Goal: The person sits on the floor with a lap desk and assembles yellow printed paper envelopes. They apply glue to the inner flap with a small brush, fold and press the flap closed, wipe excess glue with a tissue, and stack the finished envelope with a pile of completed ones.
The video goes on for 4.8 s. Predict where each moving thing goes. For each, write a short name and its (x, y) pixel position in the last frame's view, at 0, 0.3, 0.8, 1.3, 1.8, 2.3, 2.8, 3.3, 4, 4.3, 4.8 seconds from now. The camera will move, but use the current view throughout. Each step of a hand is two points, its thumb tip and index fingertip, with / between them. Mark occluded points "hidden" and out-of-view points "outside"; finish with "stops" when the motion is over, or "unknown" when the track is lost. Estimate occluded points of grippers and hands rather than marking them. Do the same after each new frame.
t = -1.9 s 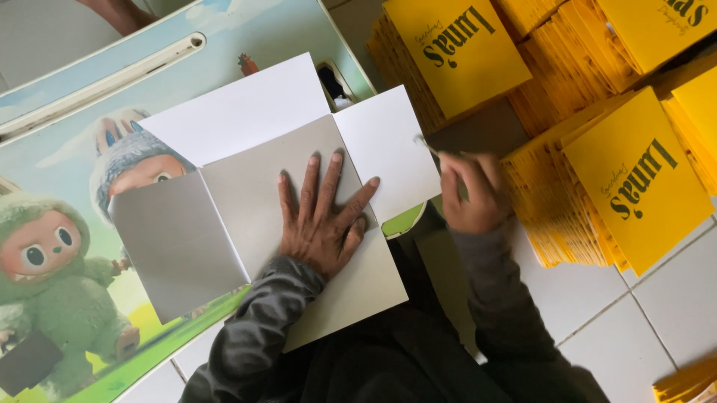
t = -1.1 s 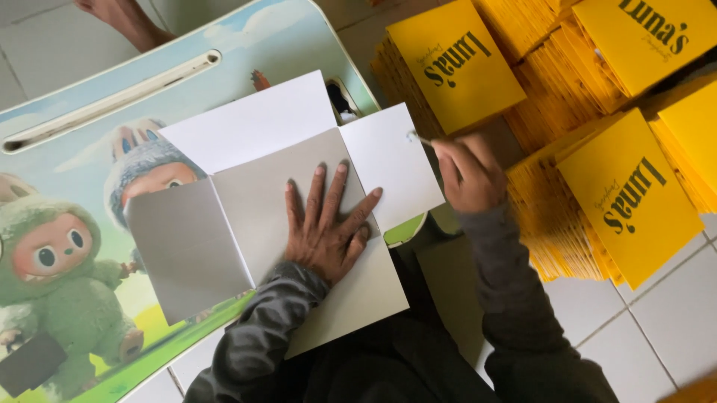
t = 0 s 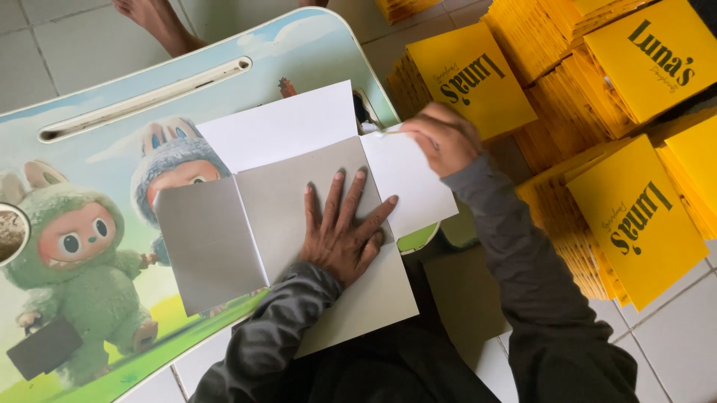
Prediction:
yellow printed paper envelope with white inner flaps: (314, 216) (312, 218) (316, 218) (312, 218) (308, 219) (315, 222) (311, 216) (311, 209) (315, 213) (326, 213) (333, 205)
small glue brush: (392, 133) (403, 130) (386, 138) (486, 119) (358, 159) (398, 207) (476, 232) (470, 224) (464, 185) (270, 174) (207, 188)
left hand: (376, 233)/(396, 197) (374, 233)/(394, 196) (376, 234)/(396, 196) (370, 232)/(366, 181) (298, 215)/(283, 173) (348, 217)/(350, 186) (352, 224)/(349, 188) (350, 227)/(346, 190) (346, 241)/(337, 200) (354, 243)/(346, 208) (352, 243)/(343, 206)
right hand: (414, 130)/(402, 128) (427, 127)/(414, 126) (413, 131)/(398, 131) (494, 132)/(486, 132) (375, 171)/(369, 175) (413, 216)/(404, 213) (486, 239)/(484, 233) (480, 226)/(478, 223) (501, 190)/(493, 186) (293, 161)/(289, 157) (213, 174)/(212, 169)

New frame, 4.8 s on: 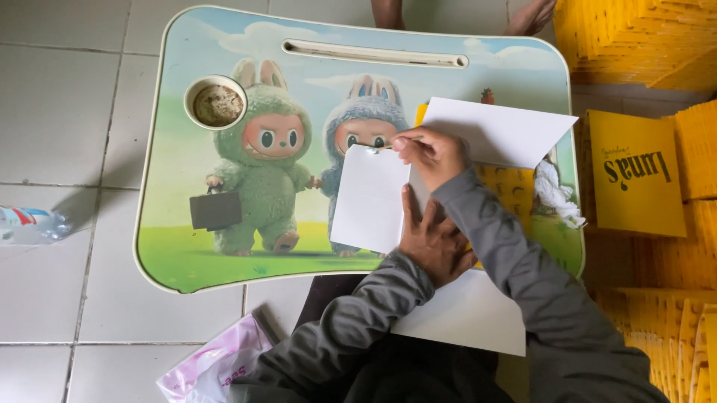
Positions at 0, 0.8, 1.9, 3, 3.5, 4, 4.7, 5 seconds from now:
small glue brush: (385, 149) (366, 146) (360, 180) (355, 228) (362, 229) (467, 166) (458, 174) (457, 170)
left hand: (476, 255)/(477, 220) (481, 254)/(476, 214) (479, 234)/(480, 206) (483, 218)/(483, 196) (489, 225)/(495, 214) (482, 250)/(485, 231) (359, 142)/(360, 146) (361, 146)/(358, 137)
right hand: (400, 140)/(398, 136) (374, 139)/(372, 134) (371, 182)/(364, 179) (377, 229)/(363, 235) (379, 232)/(368, 240) (507, 175)/(496, 168) (497, 179)/(490, 173) (498, 174)/(488, 167)

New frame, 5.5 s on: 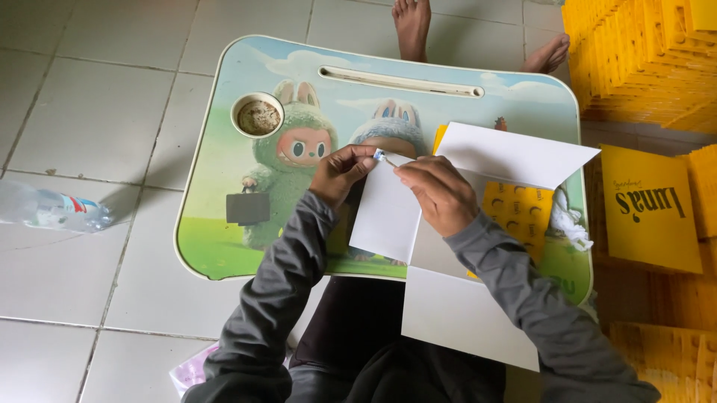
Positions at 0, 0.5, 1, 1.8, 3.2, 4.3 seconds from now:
yellow printed paper envelope with white inner flaps: (479, 229) (477, 227) (484, 226) (481, 231) (469, 236) (464, 242)
small glue brush: (389, 161) (398, 148) (543, 207) (566, 201) (583, 322) (575, 213)
left hand: (376, 161)/(376, 152) (376, 168)/(381, 154) (443, 191)/(458, 168) (481, 217)/(497, 190) (476, 234)/(474, 201) (482, 229)/(497, 195)
right hand: (408, 177)/(396, 171) (416, 166)/(404, 160) (585, 221)/(562, 213) (625, 214)/(596, 202) (596, 330)/(592, 323) (602, 221)/(601, 215)

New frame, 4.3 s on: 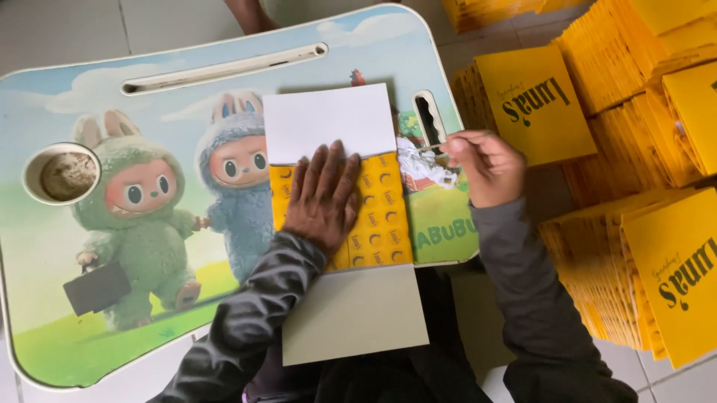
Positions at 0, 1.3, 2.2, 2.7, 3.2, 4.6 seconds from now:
small glue brush: (431, 147) (390, 77) (346, 81) (379, 82) (341, 85) (291, 94)
right hand: (456, 146)/(455, 139) (408, 69)/(402, 66) (362, 69)/(355, 66) (393, 73)/(385, 66) (358, 73)/(351, 67) (304, 86)/(291, 81)

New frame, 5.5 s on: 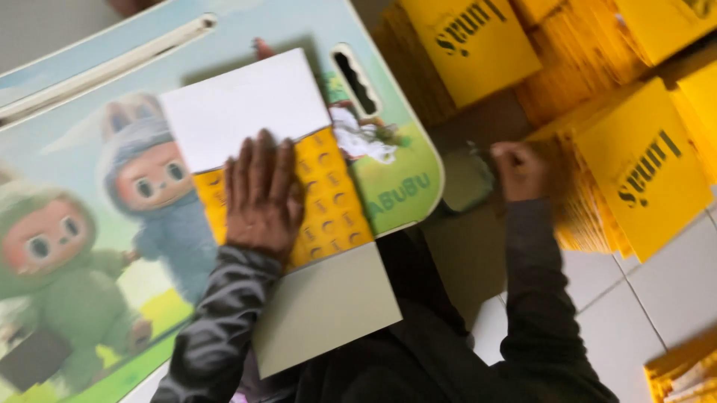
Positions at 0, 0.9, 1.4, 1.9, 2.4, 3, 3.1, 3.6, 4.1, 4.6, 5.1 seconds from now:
yellow printed paper envelope with white inner flaps: (286, 207) (292, 203) (294, 216) (300, 208) (305, 207) (301, 206) (296, 213) (282, 209) (297, 203) (298, 188) (286, 173)
small glue brush: (482, 151) (455, 198) (309, 123) (188, 85) (193, 98) (200, 91) (199, 23) (292, 59) (313, 106) (327, 94) (366, 108)
left hand: (297, 188)/(290, 141) (301, 185)/(297, 141) (307, 190)/(298, 148) (312, 189)/(304, 152) (312, 189)/(304, 154) (307, 188)/(301, 153) (307, 187)/(291, 149) (323, 228)/(319, 201) (309, 193)/(296, 149) (324, 182)/(309, 137) (336, 193)/(341, 150)
right hand: (500, 151)/(499, 150) (466, 192)/(470, 195) (340, 117)/(338, 109) (207, 79)/(192, 70) (212, 96)/(197, 88) (217, 84)/(199, 75) (227, 18)/(218, 11) (342, 22)/(318, 26) (357, 102)/(334, 94) (384, 95)/(356, 83) (421, 97)/(395, 84)

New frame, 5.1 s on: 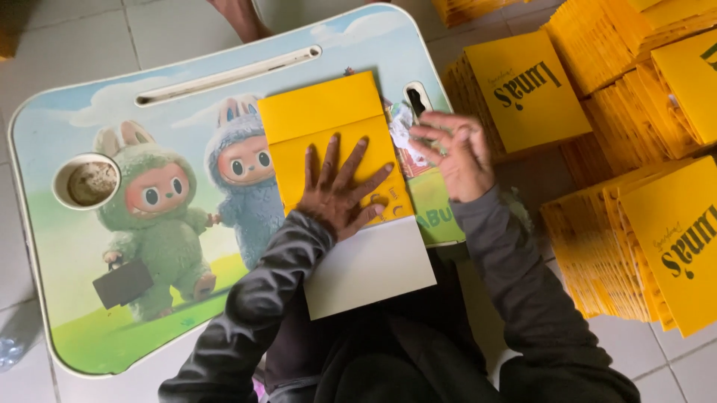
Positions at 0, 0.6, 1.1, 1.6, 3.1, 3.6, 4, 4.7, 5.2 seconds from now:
yellow printed paper envelope with white inner flaps: (342, 179) (347, 175) (355, 173) (356, 166) (341, 174) (340, 170) (337, 162) stops
small glue brush: (417, 132) (551, 169) (504, 227) (500, 238) (445, 249) (450, 254) (445, 247) (378, 286) (408, 265)
left hand: (381, 202)/(390, 167) (390, 201)/(395, 163) (403, 215)/(392, 164) (410, 218)/(393, 160) (399, 227)/(387, 167) (399, 222)/(387, 163) (398, 208)/(381, 150) stops
right hand: (464, 127)/(443, 116) (602, 188)/(592, 182) (511, 234)/(511, 228) (516, 244)/(512, 240) (464, 244)/(460, 243) (474, 251)/(470, 249) (461, 261)/(459, 250) (399, 311)/(391, 301) (425, 293)/(415, 284)

